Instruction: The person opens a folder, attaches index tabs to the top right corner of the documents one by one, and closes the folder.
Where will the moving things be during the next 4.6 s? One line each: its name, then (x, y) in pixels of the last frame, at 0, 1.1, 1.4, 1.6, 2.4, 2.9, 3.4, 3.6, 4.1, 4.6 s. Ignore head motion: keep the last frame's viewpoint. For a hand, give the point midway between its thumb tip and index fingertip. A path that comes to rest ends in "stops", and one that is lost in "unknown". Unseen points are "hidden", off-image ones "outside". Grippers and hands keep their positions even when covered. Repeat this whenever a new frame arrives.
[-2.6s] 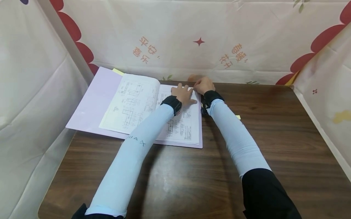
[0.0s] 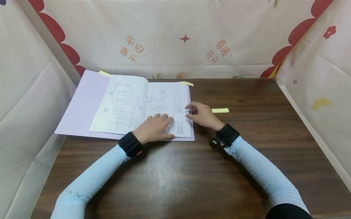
technical drawing sheet: (168, 108) (168, 104) (168, 104) (168, 103) (132, 97) (123, 106) stops
yellow index tab: (186, 83) (186, 83) (186, 83) (186, 83) (122, 56) (106, 73) (106, 77) stops
left hand: (179, 129) (178, 129) (177, 126) (175, 123) (127, 125) (115, 133) (140, 138) (148, 136) (148, 140) (149, 141)
right hand: (192, 112) (197, 116) (197, 118) (193, 121) (167, 116) (153, 117) (150, 117) (151, 118) (151, 107) (149, 99)

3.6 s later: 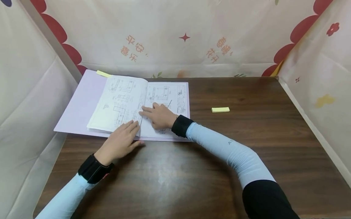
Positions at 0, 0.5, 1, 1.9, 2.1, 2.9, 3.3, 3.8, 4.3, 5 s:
left hand: (147, 134) (147, 138) (148, 138) (149, 134) (152, 133) (180, 122) (206, 117) (218, 118) stops
right hand: (151, 116) (151, 105) (149, 97) (199, 100) (215, 106) (222, 107) (224, 108) (222, 109) (223, 107) (233, 103)

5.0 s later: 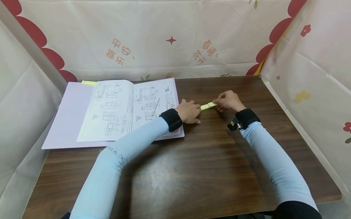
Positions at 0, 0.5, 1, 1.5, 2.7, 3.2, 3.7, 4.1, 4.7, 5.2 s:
yellow index tab: hidden hidden (211, 107) (215, 106) (214, 99) (203, 94) (185, 89) (175, 83) (163, 84) (165, 85)
left hand: (206, 116) (206, 116) (206, 117) (206, 117) (205, 110) (171, 104) (173, 111) stops
right hand: (221, 103) (221, 102) (220, 106) (227, 105) (217, 99) (204, 95) (187, 91) (178, 84) (170, 82) (173, 84)

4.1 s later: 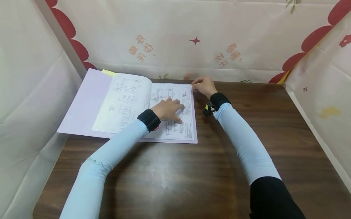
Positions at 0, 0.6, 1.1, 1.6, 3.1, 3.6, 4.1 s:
yellow index tab: (196, 85) (182, 84) (185, 86) (185, 86) (190, 86) (196, 86) (196, 86)
left hand: (189, 115) (188, 115) (188, 115) (189, 115) (194, 95) (192, 96) (184, 109)
right hand: (197, 86) (188, 83) (191, 85) (192, 85) (203, 84) (199, 98) (190, 120)

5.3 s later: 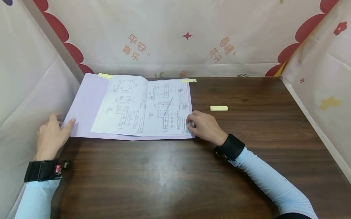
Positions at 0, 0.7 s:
technical drawing sheet: (122, 105) (130, 91)
yellow index tab: (106, 75) (118, 48)
left hand: (71, 116) (111, 88)

